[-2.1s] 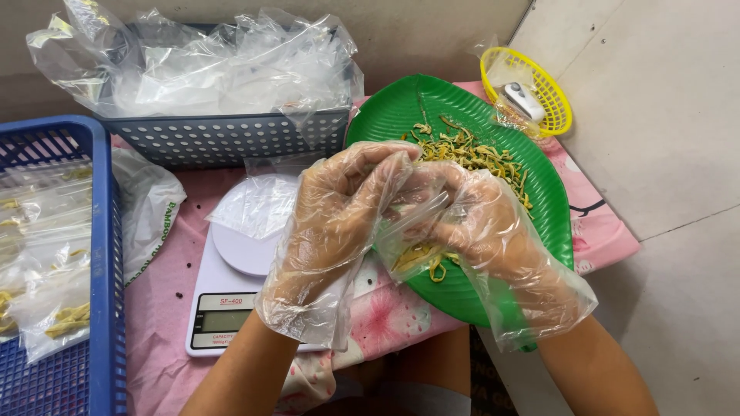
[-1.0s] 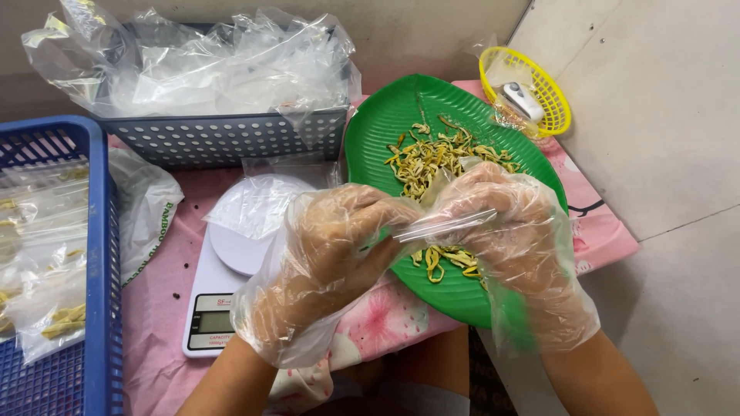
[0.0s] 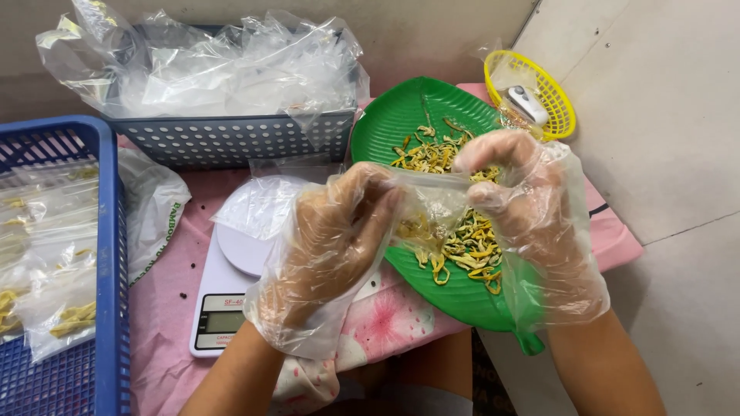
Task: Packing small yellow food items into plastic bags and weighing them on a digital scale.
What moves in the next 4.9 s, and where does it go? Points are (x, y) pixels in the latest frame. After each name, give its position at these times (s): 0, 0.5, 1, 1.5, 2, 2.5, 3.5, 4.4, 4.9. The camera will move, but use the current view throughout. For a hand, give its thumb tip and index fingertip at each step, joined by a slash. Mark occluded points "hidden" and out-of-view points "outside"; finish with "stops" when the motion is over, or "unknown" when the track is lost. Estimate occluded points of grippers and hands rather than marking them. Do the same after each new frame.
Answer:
small zip bag of yellow food strips: (428, 210) (408, 220) (286, 260) outside outside outside outside hidden hidden
left hand: (393, 195)/(390, 198) (411, 236)/(402, 211) (320, 246)/(314, 248) (90, 365)/(104, 364) outside outside (75, 384)/(30, 369) (134, 178)/(115, 195) (224, 100)/(220, 56)
right hand: (465, 191)/(470, 173) (440, 178)/(440, 191) (365, 201)/(379, 223) (106, 292)/(145, 294) (7, 324)/(15, 322) (17, 306)/(17, 315) (26, 392)/(56, 355) (186, 209)/(198, 190) (267, 70)/(269, 62)

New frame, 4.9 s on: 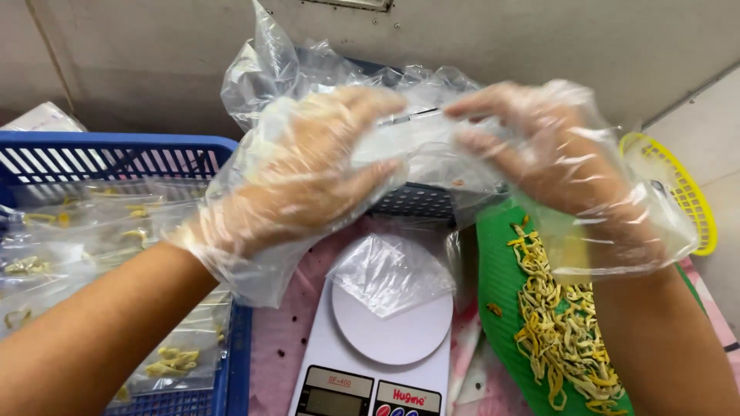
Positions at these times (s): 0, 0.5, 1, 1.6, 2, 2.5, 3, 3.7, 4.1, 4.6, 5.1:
long clear plastic bag: hidden (441, 146) (518, 160) (729, 364) (655, 320) (622, 357) (583, 347) (563, 334) (567, 339) (551, 329) (544, 332)
left hand: (399, 172)/(404, 121) (390, 243)/(401, 187) (441, 203)/(427, 121) outside/(723, 365) (686, 279)/(676, 265) (639, 300)/(640, 268) (597, 289)/(592, 285) (592, 279)/(578, 268) (609, 297)/(605, 269) (579, 272)/(575, 286) (586, 266)/(586, 271)
right hand: (453, 147)/(444, 130) (430, 154)/(433, 105) (512, 131)/(516, 135) outside/(707, 308) (699, 311)/(697, 313) (660, 303)/(656, 301) (619, 280)/(611, 283) (599, 283)/(595, 280) (609, 292)/(603, 297) (593, 297)/(588, 295) (584, 310)/(571, 312)

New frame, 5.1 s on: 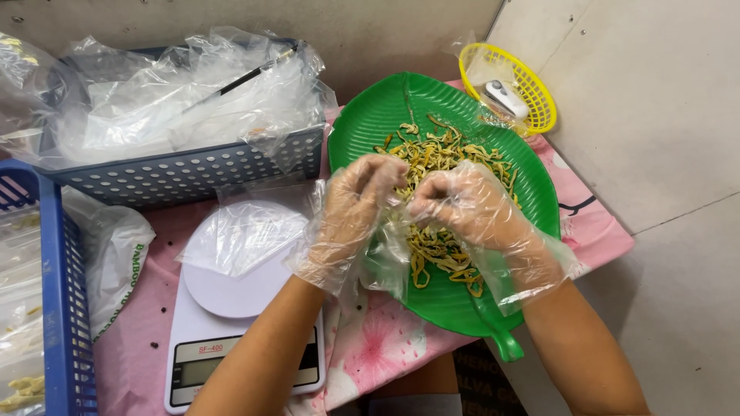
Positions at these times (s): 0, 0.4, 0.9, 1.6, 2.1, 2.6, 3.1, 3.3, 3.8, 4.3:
long clear plastic bag: (391, 237) (412, 232) (408, 232) (398, 239) (399, 242) (394, 237) (407, 243) (398, 245) (375, 272) (410, 257)
left hand: (396, 164)/(405, 170) (422, 190)/(413, 166) (412, 177)/(402, 166) (404, 177)/(404, 190) (391, 168)/(408, 198) (418, 186)/(416, 184) (409, 175)/(410, 173) (416, 176)/(418, 174) (429, 216)/(441, 198) (442, 220)/(435, 191)
right hand: (420, 206)/(415, 212) (423, 186)/(424, 175) (423, 181)/(430, 166) (411, 190)/(411, 185) (429, 207)/(428, 229) (427, 198)/(420, 216) (423, 227)/(417, 230) (431, 223)/(422, 227) (429, 252)/(409, 173) (463, 196)/(454, 147)

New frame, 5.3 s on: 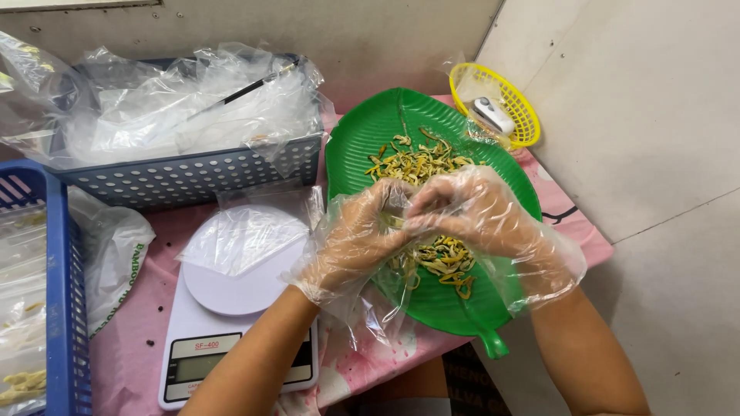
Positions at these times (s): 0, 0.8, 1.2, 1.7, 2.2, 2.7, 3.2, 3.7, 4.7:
left hand: (426, 226)/(415, 195) (409, 231)/(397, 209) (411, 239)/(401, 217) (412, 240)/(403, 218) (412, 238)/(403, 218) (414, 231)/(402, 212) (410, 223)/(396, 212) (405, 224)/(396, 215) (397, 213)/(395, 205)
right hand: (414, 219)/(412, 208) (419, 221)/(417, 200) (420, 246)/(420, 223) (428, 206)/(424, 190) (447, 183)/(445, 168) (420, 189)/(415, 169) (416, 203)/(403, 185) (418, 201)/(408, 195) (405, 207)/(407, 203)

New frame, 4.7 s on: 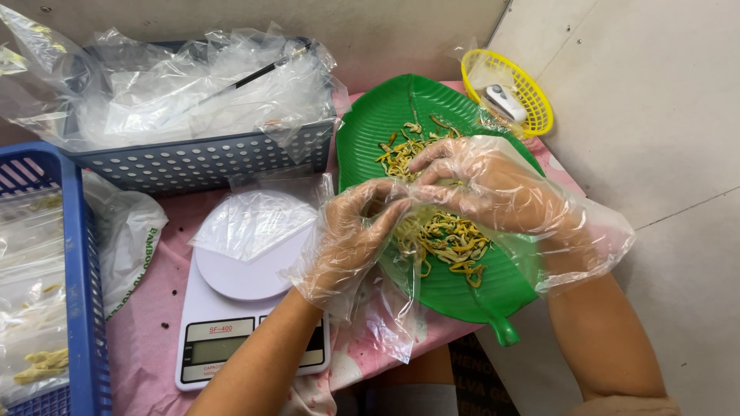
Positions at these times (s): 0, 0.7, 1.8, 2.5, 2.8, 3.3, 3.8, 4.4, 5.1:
long clear plastic bag: (399, 266) (402, 233) (406, 241) (411, 237) (410, 235) (409, 240) (408, 239) (410, 237) (396, 244)
left hand: (410, 200)/(407, 193) (407, 200)/(408, 200) (402, 199)/(408, 166) (404, 203)/(411, 170) (402, 202)/(406, 168) (399, 203)/(399, 167) (396, 197)/(401, 171) (400, 200)/(403, 177) (389, 185)/(392, 173)
right hand: (418, 194)/(420, 190) (433, 162)/(438, 156) (445, 189)/(435, 179) (451, 162)/(447, 149) (446, 160)/(440, 149) (442, 177)/(434, 162) (440, 179)/(430, 166) (442, 168)/(435, 159) (402, 182)/(412, 180)

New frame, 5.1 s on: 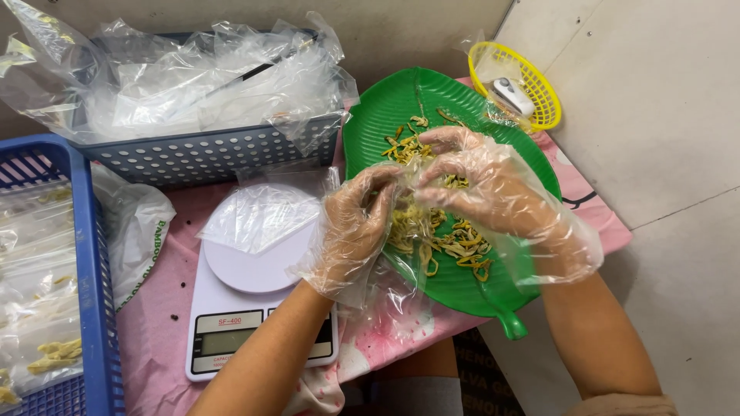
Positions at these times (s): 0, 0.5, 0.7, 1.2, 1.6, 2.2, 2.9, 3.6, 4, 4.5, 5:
long clear plastic bag: (405, 237) (482, 175) (488, 174) (472, 123) (510, 125) (468, 161) (420, 177) (455, 203) (457, 195) (452, 200) (453, 201)
left hand: (397, 178)/(400, 166) (443, 231)/(446, 209) (452, 224)/(455, 202) (467, 159)/(469, 159) (450, 201)/(439, 190) (412, 226)/(407, 225) (429, 190)/(430, 184) (430, 198)/(427, 197) (433, 204)/(430, 211) (409, 221)/(433, 192) (416, 212)/(433, 185)
right hand: (411, 175)/(420, 173) (519, 104)/(531, 107) (536, 95)/(548, 94) (488, 169)/(435, 145) (462, 182)/(440, 172) (492, 147)/(482, 117) (456, 185)/(456, 169) (458, 189)/(461, 167) (491, 164)/(497, 148) (502, 151)/(497, 137) (481, 161)/(480, 156)

